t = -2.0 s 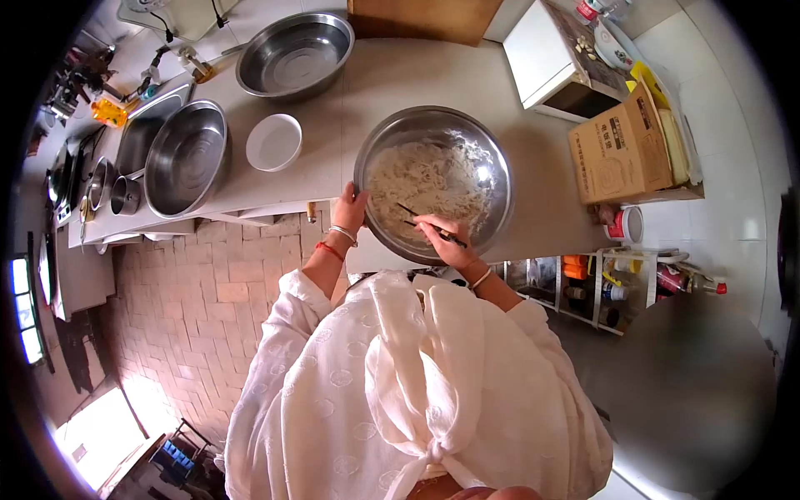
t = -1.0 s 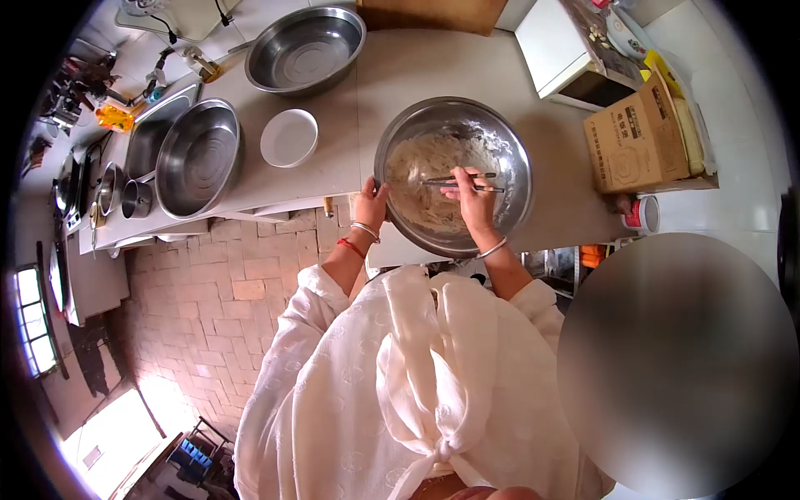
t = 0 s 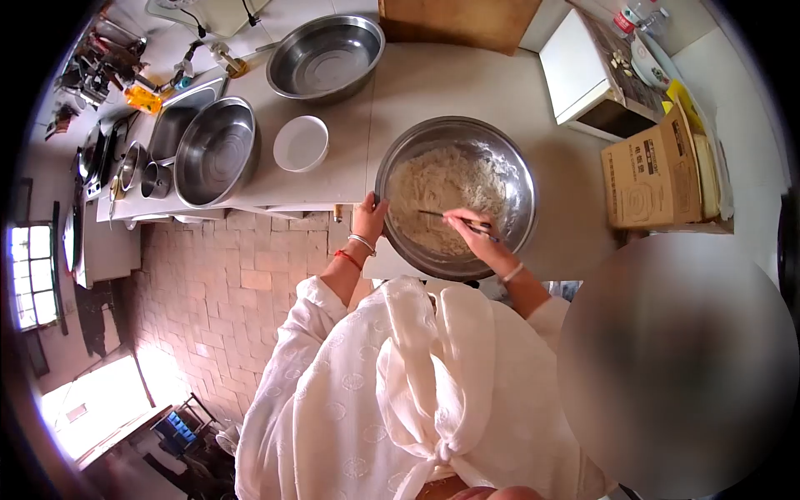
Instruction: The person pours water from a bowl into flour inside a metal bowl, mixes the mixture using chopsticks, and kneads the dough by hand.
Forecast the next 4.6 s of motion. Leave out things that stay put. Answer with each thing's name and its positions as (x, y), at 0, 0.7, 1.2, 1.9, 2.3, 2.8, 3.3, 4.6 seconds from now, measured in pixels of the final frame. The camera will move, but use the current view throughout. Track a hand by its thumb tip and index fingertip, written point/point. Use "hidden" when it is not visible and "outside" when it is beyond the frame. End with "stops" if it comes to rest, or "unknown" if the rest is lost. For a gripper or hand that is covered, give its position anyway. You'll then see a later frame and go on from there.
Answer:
pair of dark chopsticks: (456, 220) (483, 208) (521, 216) (482, 192) (449, 214) (516, 181) (450, 216) (453, 243)
right hand: (453, 218)/(448, 215) (471, 196)/(471, 191) (518, 202)/(514, 199) (479, 179)/(473, 177) (444, 207)/(438, 207) (515, 171)/(507, 172) (446, 210)/(442, 208) (446, 236)/(445, 232)

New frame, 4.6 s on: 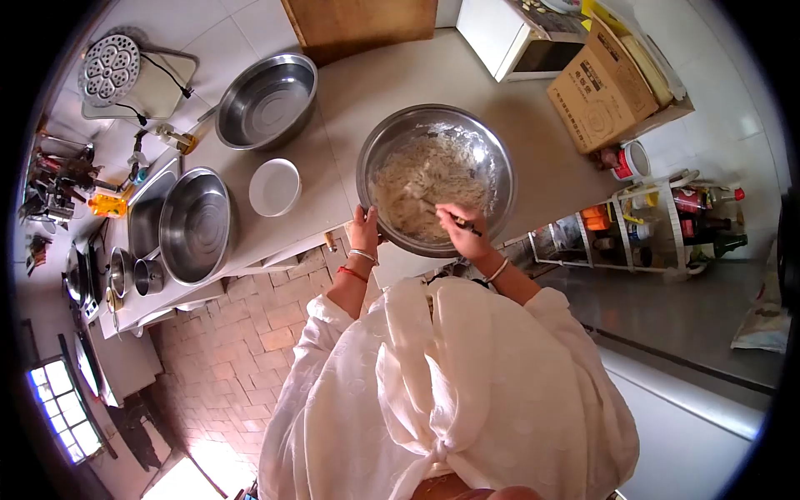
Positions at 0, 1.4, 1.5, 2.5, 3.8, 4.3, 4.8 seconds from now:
pair of dark chopsticks: (450, 217) (424, 208) (424, 206) (403, 187) (424, 174) (430, 188) (430, 181)
left hand: (374, 207)/(374, 206) (419, 222)/(432, 236) (427, 224)/(430, 236) (396, 221)/(403, 240) (420, 210)/(423, 220) (429, 217)/(434, 225) (430, 211)/(431, 219)
right hand: (441, 214)/(439, 210) (421, 208)/(423, 206) (419, 211)/(421, 209) (439, 168)/(426, 163) (434, 159)/(424, 169) (451, 154)/(444, 160) (448, 153)/(438, 161)

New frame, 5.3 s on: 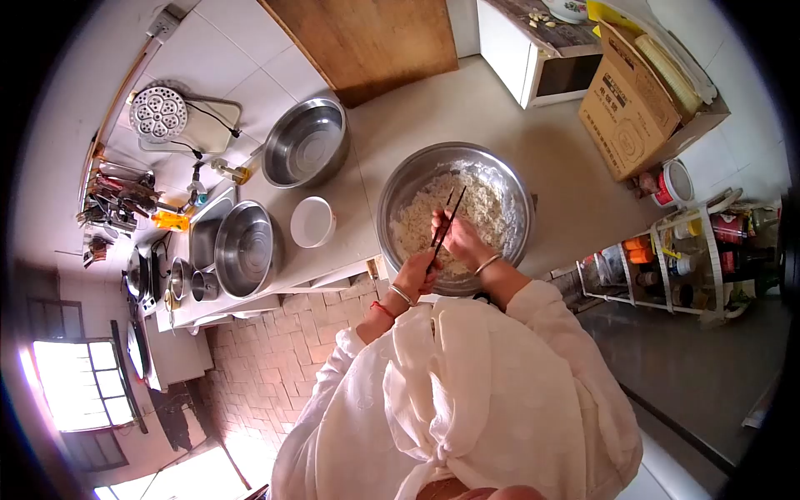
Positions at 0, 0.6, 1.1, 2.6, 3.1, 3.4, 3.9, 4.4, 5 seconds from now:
pair of dark chopsticks: (444, 229) (419, 249) (434, 229) (327, 236) (307, 217) stops
left hand: (431, 248)/(436, 267) (410, 268)/(413, 289) (440, 271)/(440, 266) (321, 266)/(321, 262) (302, 244)/(296, 232) (306, 243)/(296, 230) (391, 233)/(387, 232) (391, 230)/(380, 228) (392, 230)/(379, 228)
right hand: (446, 207)/(437, 212) (479, 179)/(485, 186) (420, 208)/(424, 213) (483, 218)/(477, 215) (473, 229)/(470, 241) (473, 229)/(471, 218) (437, 226)/(427, 213) (470, 225)/(449, 211) (441, 229)/(432, 214)

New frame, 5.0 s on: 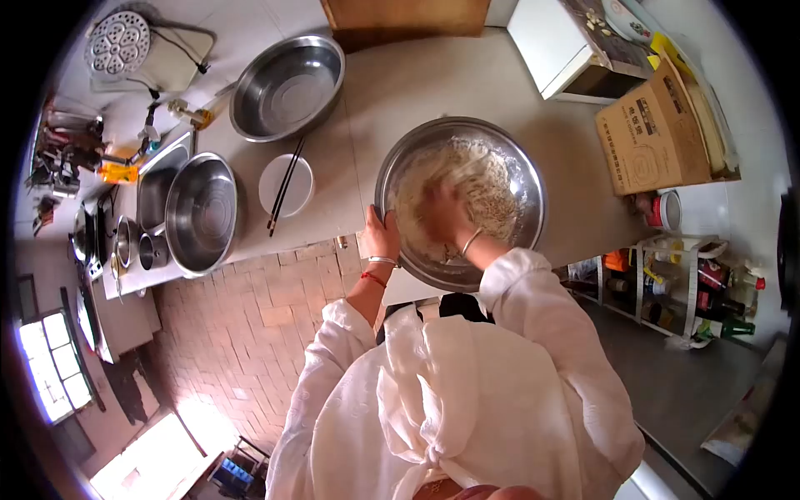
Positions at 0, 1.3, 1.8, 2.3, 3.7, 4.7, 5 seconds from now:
steel mixing bowl holding dough: (460, 204) (463, 203) (463, 201) (470, 196) (476, 194) (468, 194) (475, 190)
shaggy flour dough: (456, 197) (454, 199) (450, 192) (454, 202) (467, 183) (450, 190) (457, 175)
left hand: (390, 210)/(372, 204) (393, 211)/(383, 206) (394, 209)/(380, 203) (396, 204)/(380, 197) (400, 199)/(381, 182) stops
right hand: (442, 213)/(432, 194) (425, 238)/(418, 218) (429, 244)/(414, 225) (466, 215)/(456, 190) (437, 237)/(418, 220) (459, 270)/(448, 259) (432, 207)/(434, 199)

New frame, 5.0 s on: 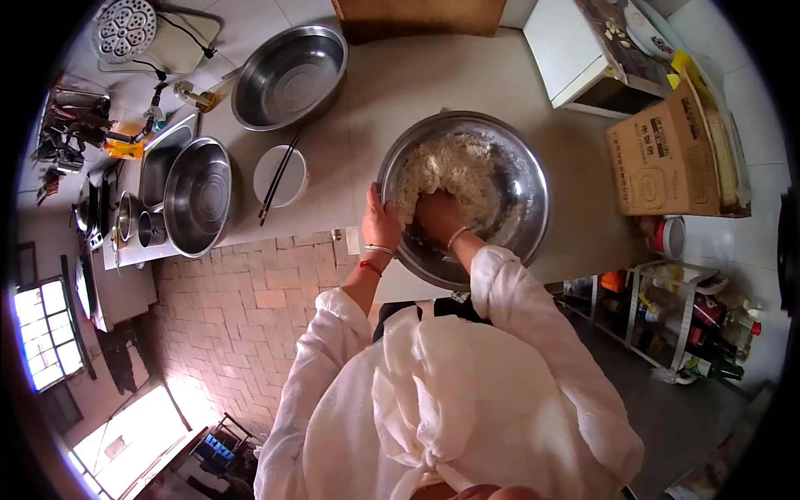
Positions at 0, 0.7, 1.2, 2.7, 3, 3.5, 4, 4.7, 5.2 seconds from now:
shaggy flour dough: (449, 181) (457, 185) (457, 195) (455, 197) (447, 204) (447, 207) (451, 202) (463, 192) (461, 196)
right hand: (423, 210)/(426, 202) (440, 191)/(431, 177) (433, 235)/(420, 215) (475, 182)/(479, 158) (480, 219)/(475, 194) (450, 179)/(432, 161) (449, 194)/(452, 169) (443, 235)/(425, 225) (446, 206)/(428, 190)

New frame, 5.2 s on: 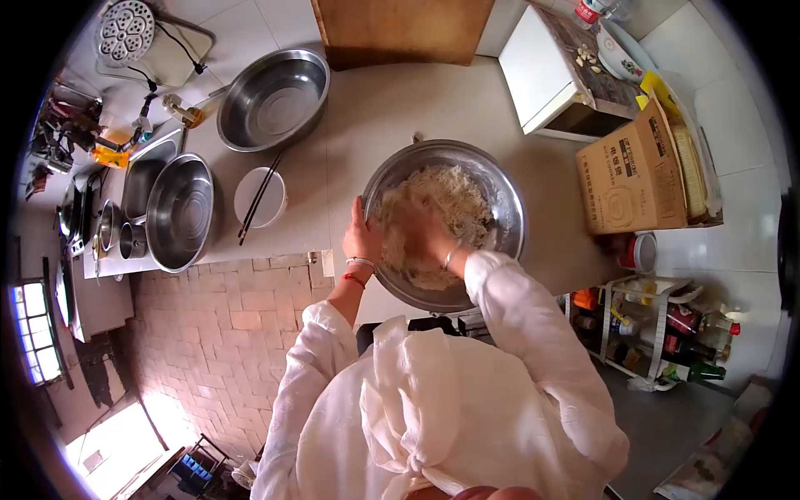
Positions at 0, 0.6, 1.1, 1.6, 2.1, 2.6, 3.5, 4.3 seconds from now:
right hand: (418, 230)/(401, 215) (455, 218)/(450, 187) (464, 259)/(456, 236) (424, 261)/(414, 236) (493, 203)/(489, 193) (466, 213)/(453, 198) (542, 193)/(544, 193) (488, 226)/(482, 218)

